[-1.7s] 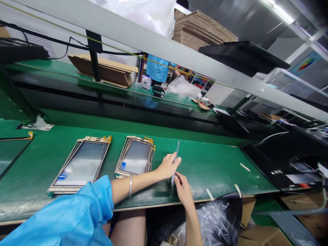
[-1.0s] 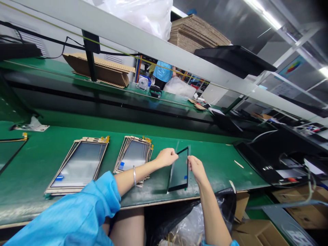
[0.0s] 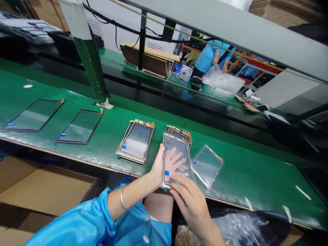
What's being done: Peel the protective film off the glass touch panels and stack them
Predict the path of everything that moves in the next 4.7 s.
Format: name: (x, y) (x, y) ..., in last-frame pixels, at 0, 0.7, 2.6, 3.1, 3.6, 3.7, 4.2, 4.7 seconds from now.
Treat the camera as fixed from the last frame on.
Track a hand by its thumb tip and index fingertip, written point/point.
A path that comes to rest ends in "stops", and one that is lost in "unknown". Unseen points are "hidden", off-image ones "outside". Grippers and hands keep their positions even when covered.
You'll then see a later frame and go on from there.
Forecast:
glass touch panel: (176, 161) (174, 181) (138, 133) stops
glass touch panel: (207, 165) (207, 165) (207, 165) (207, 165) (211, 163) (212, 164) (209, 163) (200, 171)
clear plastic film sleeve: (176, 161) (231, 170) (257, 230) (237, 222) hidden hidden hidden hidden
left hand: (161, 144)/(177, 146) (172, 180)/(172, 169) unknown
right hand: (175, 190)/(170, 185) (257, 178)/(253, 182) (231, 211)/(233, 208) (250, 209)/(244, 210) (207, 175)/(212, 169) (209, 178)/(212, 170) (202, 185)/(201, 176) (208, 175)/(203, 176)

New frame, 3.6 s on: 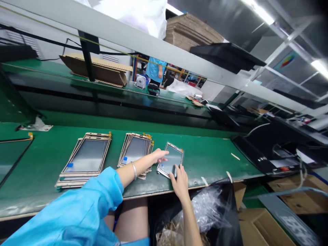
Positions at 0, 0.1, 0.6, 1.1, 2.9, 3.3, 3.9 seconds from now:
glass touch panel: (171, 161) (172, 161) (162, 163) (152, 175) hidden (138, 198) (118, 223)
clear plastic film sleeve: (171, 161) (172, 161) (162, 163) (154, 166) outside (209, 201) hidden
left hand: (169, 151)/(168, 153) (170, 152)/(170, 153) (155, 152)/(160, 155) (152, 178)/(154, 162) unknown
right hand: (171, 173)/(175, 166) (172, 176)/(175, 167) (159, 188)/(155, 179) (158, 176)/(156, 178) outside (197, 182)/(195, 186) (155, 187)/(153, 200)

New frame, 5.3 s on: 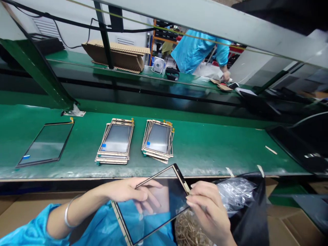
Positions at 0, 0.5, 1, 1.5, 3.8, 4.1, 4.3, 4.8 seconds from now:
glass touch panel: (151, 204) (156, 200) (153, 196) (154, 165) outside outside stops
left hand: (151, 198)/(162, 188) (159, 196)/(166, 186) (157, 193)/(165, 181) (151, 164)/(154, 153) outside (28, 122)/(32, 120) (107, 127)/(107, 126) (105, 122)/(110, 115)
right hand: (189, 199)/(187, 202) (202, 180)/(200, 177) (192, 192)/(189, 197) (210, 218)/(212, 226) unknown

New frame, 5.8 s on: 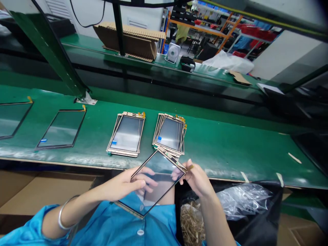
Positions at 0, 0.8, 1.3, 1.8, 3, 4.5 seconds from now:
glass touch panel: (152, 182) (144, 193) (145, 198) (145, 189) (157, 153) (159, 162)
left hand: (148, 181)/(153, 173) (142, 194)/(158, 181) (148, 194)/(154, 190) (151, 185)/(155, 179) (153, 154)/(158, 143) (153, 164)/(156, 148)
right hand: (188, 159)/(176, 172) (170, 169)/(168, 172) (184, 185)/(181, 188) (199, 170)/(197, 169) unknown

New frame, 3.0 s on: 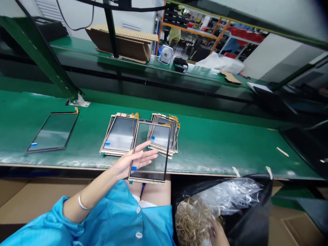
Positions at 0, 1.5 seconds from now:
glass touch panel: (151, 152) (150, 161)
left hand: (145, 152)/(151, 142) (145, 162)/(149, 147)

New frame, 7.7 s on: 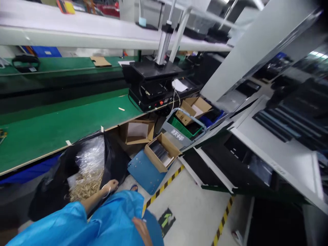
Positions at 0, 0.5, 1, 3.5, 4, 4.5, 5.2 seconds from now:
bundle of wrapped touch panels: hidden (159, 156) (159, 156) (164, 148) (114, 153) (37, 151) (32, 148)
bundle of wrapped touch panels: hidden (163, 163) (163, 163) (173, 154) (149, 149) (107, 141) (76, 124)
left hand: (121, 182)/(120, 182) (149, 163)/(149, 163) (165, 154)/(163, 154) (165, 149)/(163, 147) (106, 153)/(108, 151) (17, 150)/(18, 152) (11, 146)/(10, 148)
right hand: (134, 229)/(127, 222) (172, 170)/(170, 168) (165, 154)/(165, 156) (173, 152)/(173, 154) unknown

